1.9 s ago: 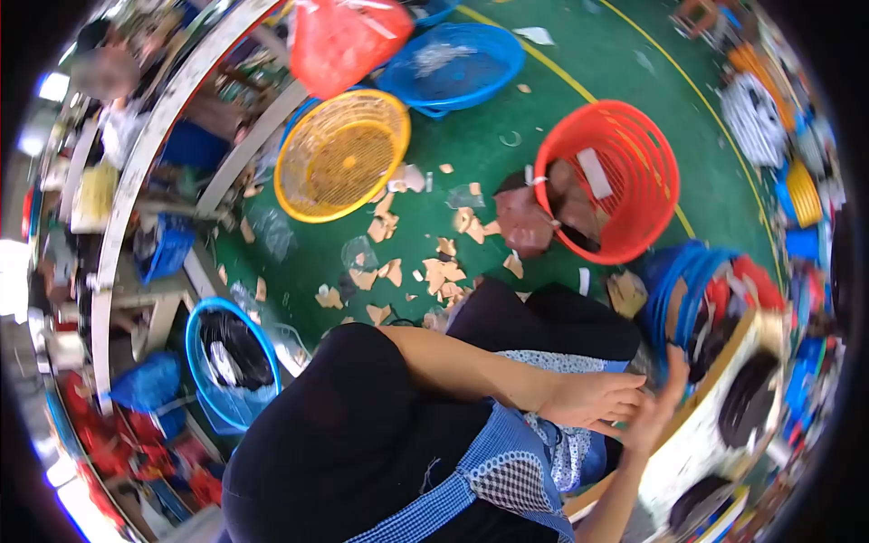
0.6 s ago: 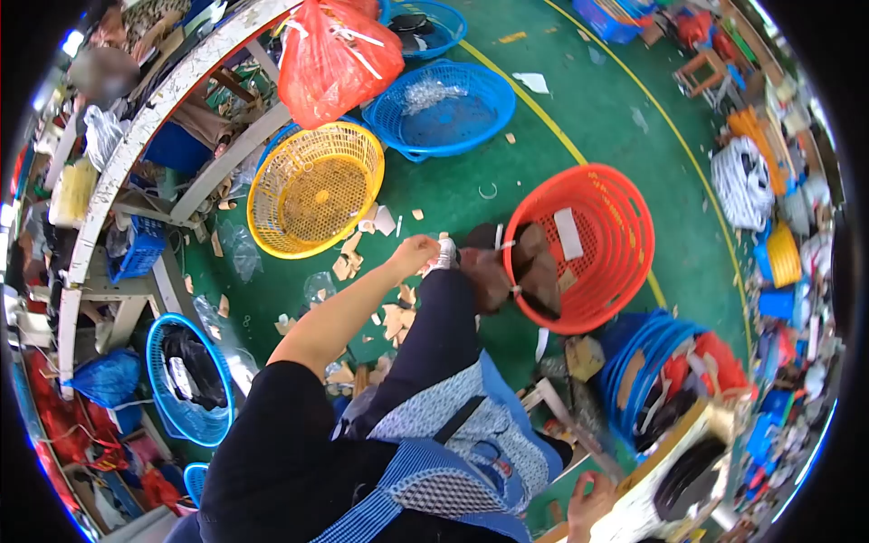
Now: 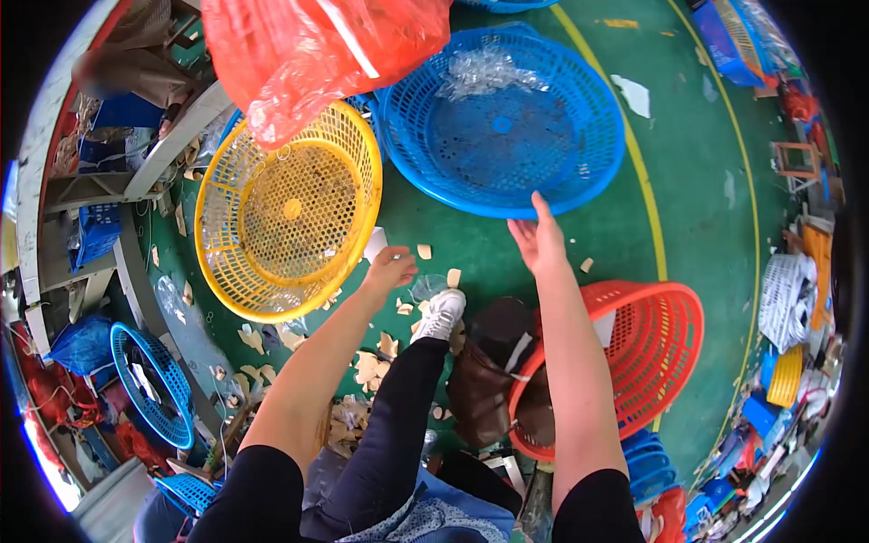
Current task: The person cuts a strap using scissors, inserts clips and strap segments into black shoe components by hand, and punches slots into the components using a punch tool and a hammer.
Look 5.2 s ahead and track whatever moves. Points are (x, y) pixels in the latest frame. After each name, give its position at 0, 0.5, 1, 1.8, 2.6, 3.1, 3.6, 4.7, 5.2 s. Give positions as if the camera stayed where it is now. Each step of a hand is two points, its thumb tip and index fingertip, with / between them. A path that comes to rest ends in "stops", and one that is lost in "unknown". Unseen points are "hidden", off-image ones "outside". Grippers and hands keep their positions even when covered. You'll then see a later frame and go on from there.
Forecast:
round blue plastic basket: (500, 125) (631, 160) (671, 161) hidden (519, 195) stops
rectangular blue plastic basket: hidden (464, 115) (511, 240) (546, 306) (549, 436) (563, 448) (596, 406) (632, 362) (632, 362)
tangled bunch of black straps: hidden (495, 95) (495, 95) (495, 95) (495, 95) (562, 467) (624, 478) (686, 533) outside
left hand: (410, 257)/(406, 249) (438, 167)/(426, 172) (426, 347)/(423, 329) (344, 469)/(336, 427) (470, 436)/(475, 412) (505, 461)/(535, 459) (537, 442)/(548, 442) (603, 453)/(631, 429) (676, 469)/(690, 455)
right hand: (535, 194)/(527, 204) (688, 268)/(677, 262) (690, 232)/(686, 233) (649, 413)/(627, 385) (522, 516)/(519, 512) (538, 492)/(551, 482) (606, 499)/(605, 494) outside unknown

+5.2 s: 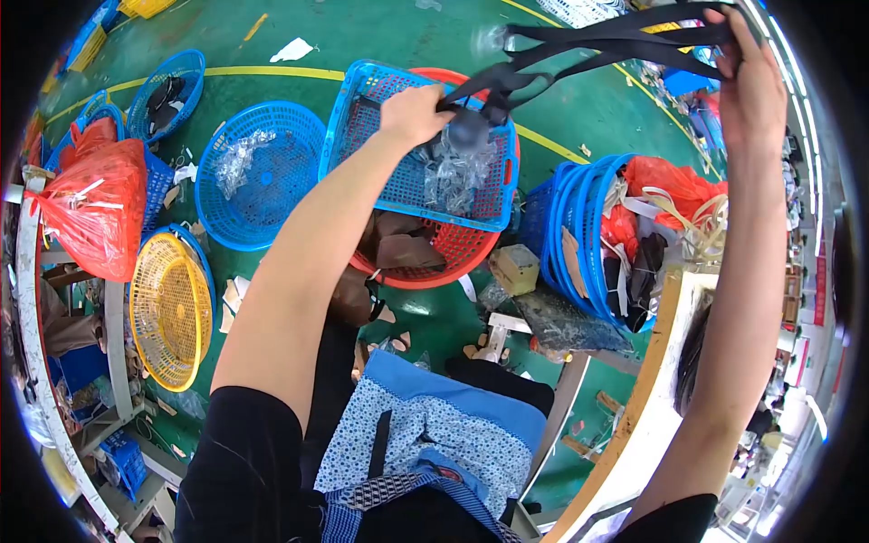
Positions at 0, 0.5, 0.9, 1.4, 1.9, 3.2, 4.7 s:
tangled bunch of black straps: (584, 52) (557, 66) (528, 100) (458, 141) (285, 293) (311, 333) outside
left hand: (444, 118)/(438, 101) (395, 153)/(371, 144) (390, 128)/(361, 132) (156, 151)/(167, 156) (44, 298)/(66, 277) (303, 390)/(300, 389) unknown

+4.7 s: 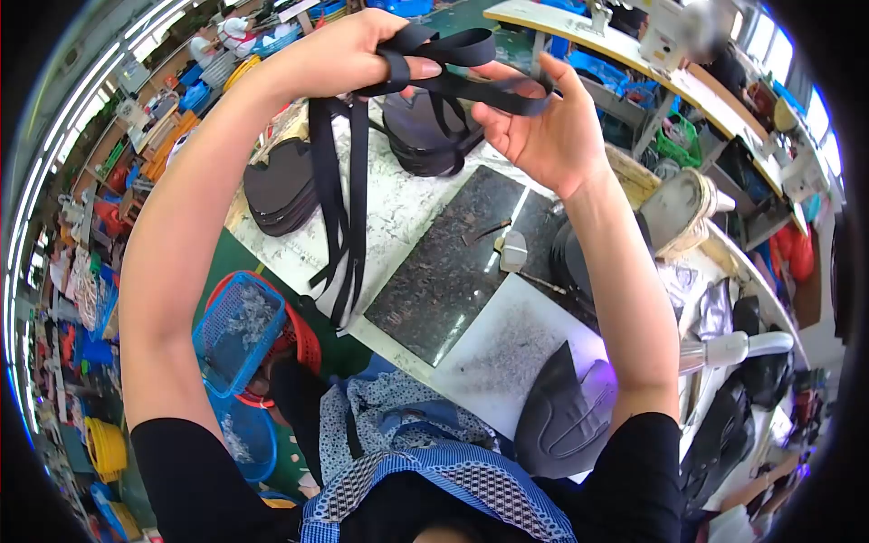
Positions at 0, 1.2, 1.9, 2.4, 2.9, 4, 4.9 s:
tangled bunch of black straps: (387, 88) (343, 205) (380, 215) stops
long black strap: hidden (453, 239) (397, 298) (502, 342) (466, 265) (505, 337) (522, 337)
left hand: (435, 75)/(428, 72) (429, 250)/(425, 238) (372, 290)/(382, 255) (524, 369)/(518, 380) (514, 304)/(518, 317) (546, 329)/(553, 333) (568, 320)/(568, 334)
right hand: (543, 57)/(476, 71) (525, 267)/(531, 238) (487, 347)/(507, 348) (580, 433)/(589, 422) (617, 524)/(617, 522) (600, 541)/(613, 540) (560, 439)/(568, 412)

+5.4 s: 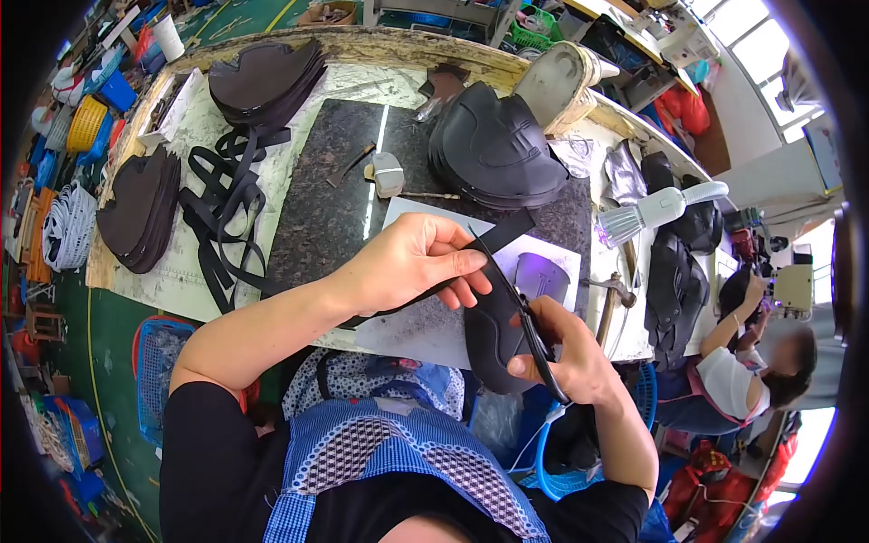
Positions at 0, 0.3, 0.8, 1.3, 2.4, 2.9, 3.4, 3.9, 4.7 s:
long black strap: (428, 289) (423, 298) (391, 310) (312, 210) stops
black-handled scissors: (523, 312) (523, 321) (514, 329) (584, 233) stops
short black strap segment: hidden (511, 245) (475, 259) (475, 259) (573, 307) (577, 300) (548, 265) stops
black leather shoe upper: (509, 329) (509, 329) (509, 329) (509, 329) (514, 329) (514, 328) (450, 289) stops
small clear plastic bag: hidden hidden (439, 110) hidden hidden hidden (430, 97) (491, 116) (499, 448)
left hand: (484, 257)/(483, 268) (486, 266)/(481, 283) (473, 279)/(461, 294) (462, 267)/(467, 244) (528, 298)/(549, 244) (546, 265)/(546, 259) (417, 123)/(416, 109) (464, 129)/(472, 140) (474, 461)/(475, 456)
right hand: (504, 367)/(521, 326) (507, 362)/(520, 346) (508, 361)/(525, 358) (586, 250)/(599, 245) (577, 312)/(580, 310) (579, 307)/(579, 296) (561, 262)/(569, 257) (533, 179)/(527, 162) (500, 462)/(494, 466)

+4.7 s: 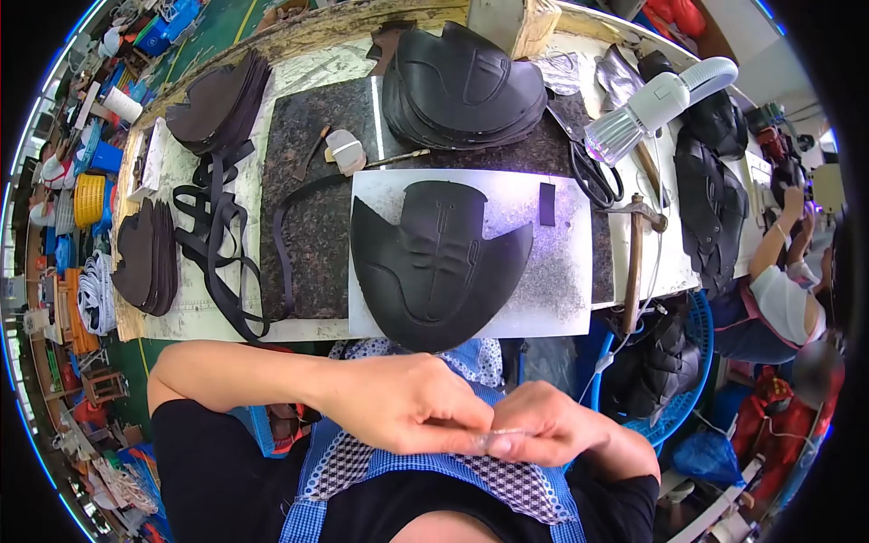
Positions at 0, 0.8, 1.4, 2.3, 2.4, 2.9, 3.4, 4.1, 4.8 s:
black leather shoe upper: (439, 266) (439, 266) (439, 266) (439, 266) (439, 266) (439, 266) (441, 267) (447, 279) (443, 294)
small clear plastic bag: (492, 437) (487, 294) hidden hidden hidden hidden hidden hidden hidden
small metal clip: hidden (487, 293) (566, 288) (470, 290) (465, 285) (459, 295) (488, 257) (479, 241) (470, 264)
left hand: (463, 452)/(468, 445) (470, 311)/(478, 310) (484, 350)/(514, 309) (479, 302)/(479, 305) (477, 300)/(478, 300) (458, 305)/(471, 313) (427, 241)/(401, 215) (453, 270)/(460, 228) (459, 281)/(452, 251)
right hand: (494, 453)/(494, 454) (553, 362)/(546, 344) (560, 298)/(553, 276) (481, 309)/(474, 265) (484, 305)/(472, 263) (475, 320)/(469, 284) (493, 267)/(487, 250) (492, 254)/(494, 239) (483, 271)/(505, 243)

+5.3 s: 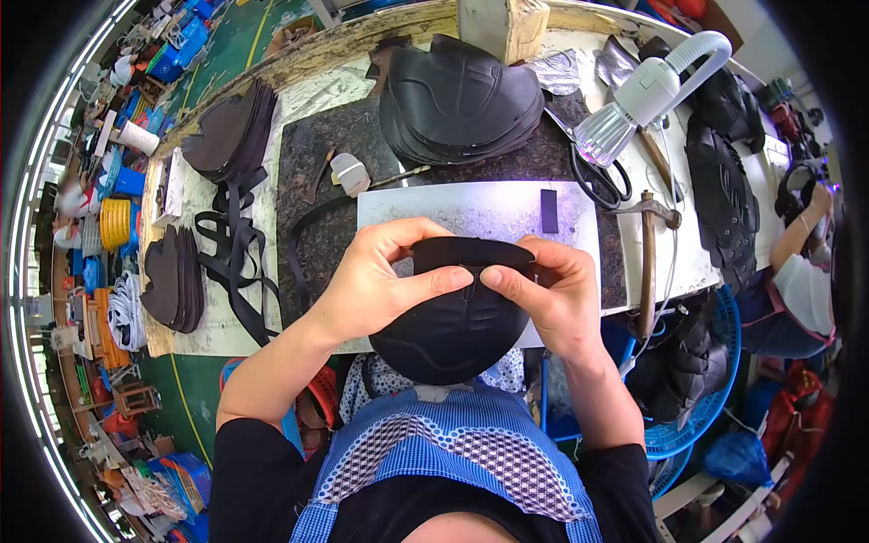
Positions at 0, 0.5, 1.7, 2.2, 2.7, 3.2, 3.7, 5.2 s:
short black strap segment: (549, 212) (549, 212) (544, 204) (527, 234) (504, 273) (502, 293) (512, 284) (556, 225)
black leather shoe upper: (452, 310) (463, 309) (426, 337) (434, 342) (462, 353) (478, 363) (476, 349) (515, 306)
small metal clip: (477, 273) (496, 265) (436, 275) (456, 286) (481, 292) (500, 309) (503, 287) hidden
left hand: (464, 281)/(462, 257) (482, 278)/(477, 254) (441, 298)/(434, 262) (465, 304)/(455, 267) (484, 313)/(490, 281) (497, 319)/(503, 293) (505, 304)/(505, 283) (546, 254)/(544, 254)
right hand: (486, 276)/(491, 273) (511, 274)/(501, 256) (555, 205)/(559, 196) (483, 264)/(470, 266) (506, 267)/(508, 268) (510, 277)/(511, 281) (519, 296)/(522, 275) (573, 217)/(588, 211)

